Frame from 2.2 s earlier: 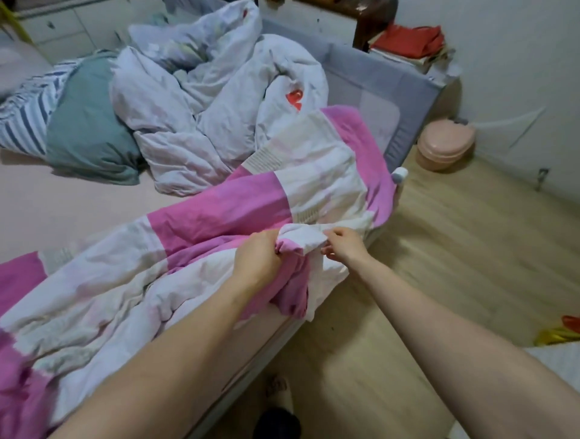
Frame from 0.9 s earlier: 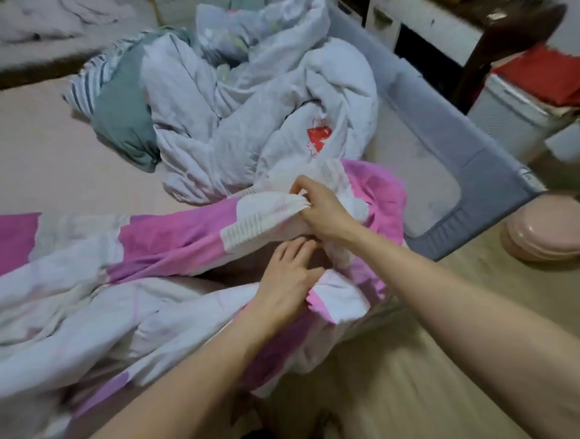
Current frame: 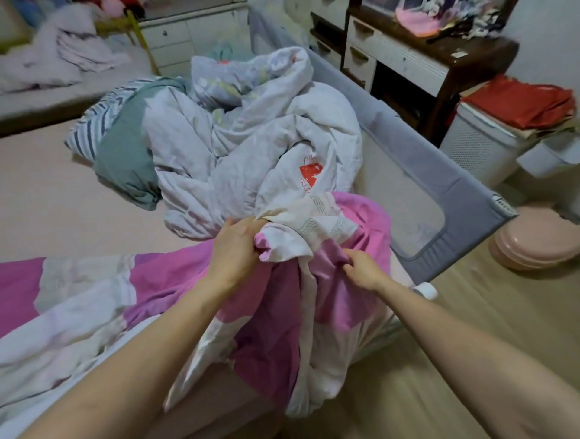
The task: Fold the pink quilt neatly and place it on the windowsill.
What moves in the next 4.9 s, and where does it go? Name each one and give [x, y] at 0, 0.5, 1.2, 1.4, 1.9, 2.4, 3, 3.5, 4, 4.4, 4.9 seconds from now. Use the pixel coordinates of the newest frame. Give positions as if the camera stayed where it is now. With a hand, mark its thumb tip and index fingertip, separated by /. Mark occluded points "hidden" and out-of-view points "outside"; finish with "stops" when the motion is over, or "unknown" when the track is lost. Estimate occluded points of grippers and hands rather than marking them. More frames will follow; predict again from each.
pink and white striped quilt: [231, 312] [250, 303] [216, 293] [201, 296] [145, 328] [142, 323] [149, 302] [184, 301] [178, 271] [203, 366] [397, 434]
left hand: [269, 239]/[272, 227] [304, 227]/[299, 231] [236, 192]/[255, 189] [221, 180]/[232, 176] [168, 194]/[173, 192] [179, 268]/[182, 121] [154, 147]/[158, 148] [208, 209]/[215, 153] [236, 186]/[228, 174] [309, 263]/[190, 260] outside
right hand: [346, 267]/[341, 268] [291, 158]/[284, 183] [287, 197]/[268, 173] [276, 177]/[282, 161] [253, 231]/[240, 238] [200, 203]/[178, 199] [239, 281]/[260, 253] [277, 190]/[270, 199] [298, 171]/[292, 172] [273, 208]/[256, 212] [423, 351]/[425, 354]

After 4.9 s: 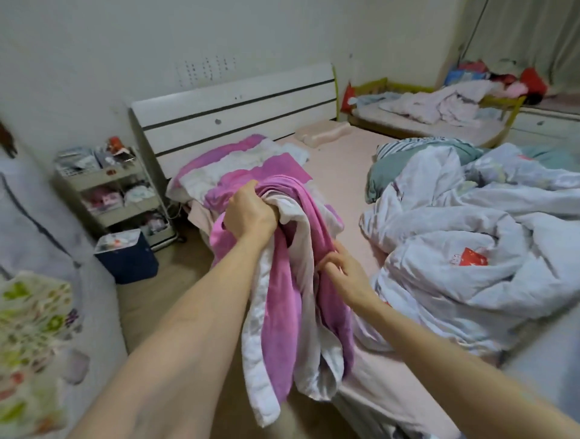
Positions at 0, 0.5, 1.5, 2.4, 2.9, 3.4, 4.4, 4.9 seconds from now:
pink and white striped quilt: [285, 226] [274, 234] [292, 234] [291, 238] [338, 216] [351, 244] [371, 237] [371, 237]
left hand: [252, 197]/[262, 192] [266, 236]/[270, 234] [360, 262]/[356, 256] [383, 277]/[372, 265] [471, 293]/[455, 282] outside/[567, 212] [513, 277]/[492, 277] [388, 378]/[385, 379]
right hand: [323, 267]/[324, 274] [364, 297]/[361, 297] [398, 217]/[400, 222] [440, 245]/[428, 242] outside outside [546, 244]/[526, 247] [418, 365]/[408, 353]

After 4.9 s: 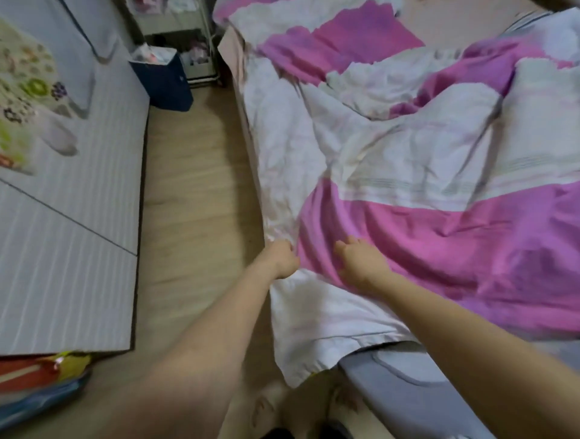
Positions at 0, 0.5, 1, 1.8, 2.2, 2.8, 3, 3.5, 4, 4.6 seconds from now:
pink and white striped quilt: [408, 145] [401, 169] [399, 179] [373, 168] [385, 149] [385, 149] [371, 141] [414, 160] [395, 141] [353, 139]
left hand: [297, 258]/[295, 259] [307, 237]/[300, 239] [322, 254]/[313, 255] [195, 303]/[196, 299] [222, 283]/[216, 285] [301, 170]/[300, 173] [320, 147]/[321, 155] [396, 130]/[399, 152] [378, 106]/[373, 128] [262, 197]/[255, 203]
right hand: [340, 264]/[339, 251] [351, 245]/[344, 232] [354, 251]/[354, 250] [243, 321]/[233, 311] [286, 289]/[285, 283] [315, 168]/[317, 161] [331, 150]/[341, 155] [412, 116]/[411, 130] [377, 143]/[389, 133] [291, 207]/[295, 178]

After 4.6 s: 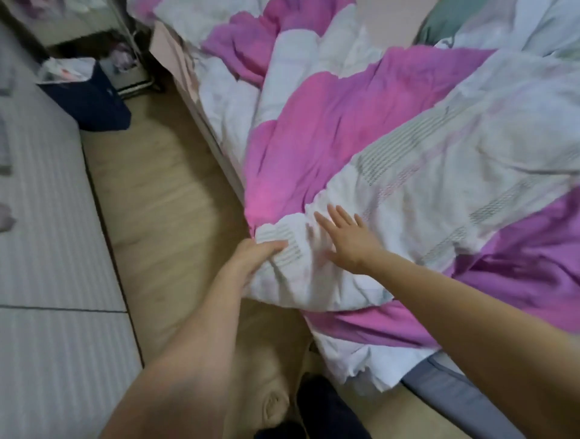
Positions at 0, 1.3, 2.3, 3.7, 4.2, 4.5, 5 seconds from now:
pink and white striped quilt: [349, 140] [401, 183] outside outside outside outside outside
left hand: [287, 242]/[276, 248] [357, 394]/[341, 378] outside outside outside/[575, 237] [529, 288]/[502, 270] [528, 297]/[494, 266]
right hand: [322, 245]/[316, 210] [457, 338]/[439, 312] outside outside outside outside outside

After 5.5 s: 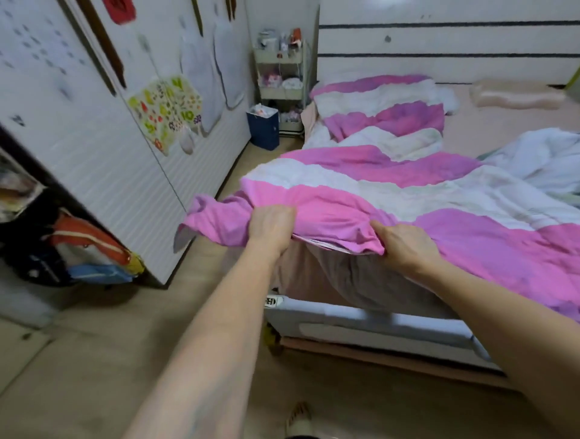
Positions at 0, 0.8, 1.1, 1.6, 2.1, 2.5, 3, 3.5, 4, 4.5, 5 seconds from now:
pink and white striped quilt: [381, 172] [414, 197] [440, 188] [481, 206] [395, 196] [395, 196] [395, 196] [395, 196] [395, 196] [393, 186] [388, 174]
left hand: [282, 218]/[290, 212] [338, 290]/[339, 276] [510, 300]/[509, 261] outside [486, 259]/[480, 248] [243, 187]/[244, 188] [221, 145]/[228, 147] [264, 109]/[270, 111] [315, 120]/[322, 117] [334, 135]/[347, 130] [331, 109]/[331, 113]
right hand: [369, 247]/[373, 234] [412, 291]/[408, 275] [557, 263]/[569, 248] outside [557, 238]/[558, 230] [302, 183]/[300, 188] [284, 167]/[285, 173] [303, 132]/[305, 136] [326, 136]/[336, 135] [342, 146]/[351, 143] [330, 114]/[332, 117]

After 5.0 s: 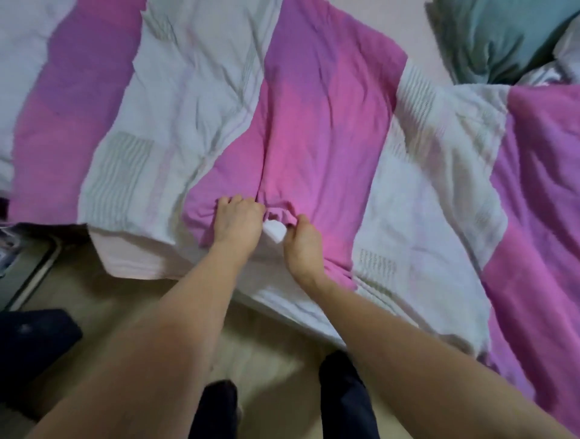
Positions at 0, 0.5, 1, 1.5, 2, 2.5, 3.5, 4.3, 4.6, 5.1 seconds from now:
pink and white striped quilt: [344, 158] [316, 147] [316, 147] [134, 63] outside outside outside outside outside outside
left hand: [256, 209]/[257, 211] [94, 232]/[109, 217] outside [39, 124]/[51, 122] outside outside outside outside outside outside
right hand: [293, 226]/[290, 222] [205, 245]/[214, 235] [63, 99]/[74, 102] [21, 94]/[70, 101] outside outside/[5, 3] outside outside outside outside

